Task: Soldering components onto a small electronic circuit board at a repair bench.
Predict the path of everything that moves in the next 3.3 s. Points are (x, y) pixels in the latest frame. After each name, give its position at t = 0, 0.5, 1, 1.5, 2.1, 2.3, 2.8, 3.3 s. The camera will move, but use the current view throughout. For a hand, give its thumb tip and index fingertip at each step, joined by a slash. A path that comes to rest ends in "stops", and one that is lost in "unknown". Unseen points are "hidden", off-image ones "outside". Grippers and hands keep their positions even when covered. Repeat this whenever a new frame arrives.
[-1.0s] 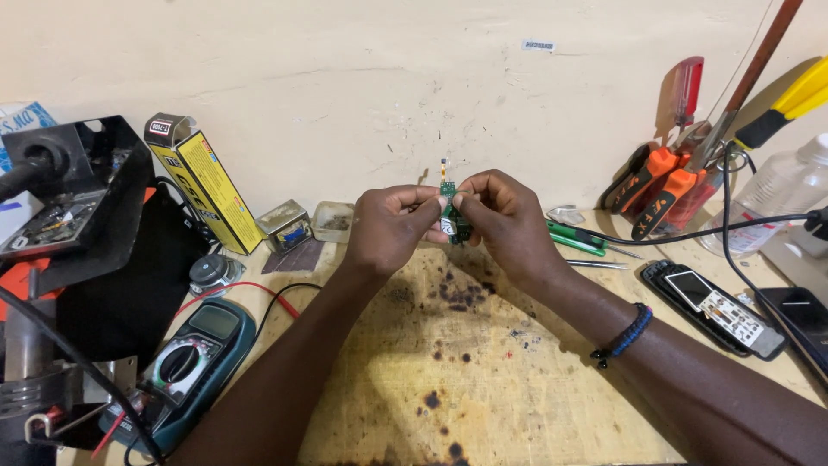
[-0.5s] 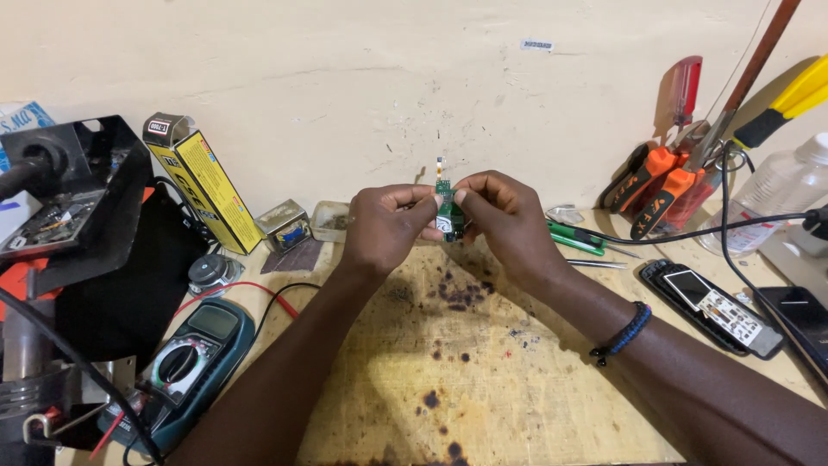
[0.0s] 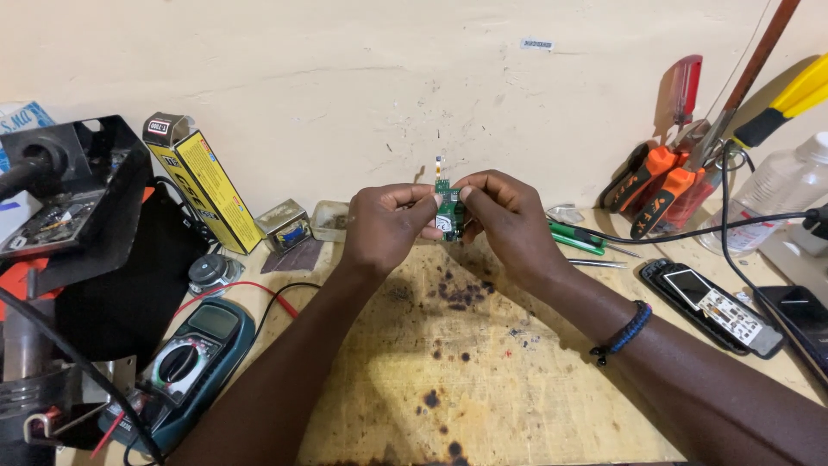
right hand: (470, 188)/(450, 192) (467, 191)/(450, 193) (458, 192)/(451, 198) (457, 192)/(452, 199) (456, 194)/(453, 199) (456, 195)/(453, 200) (457, 194)/(452, 201) (477, 163)/(473, 169)

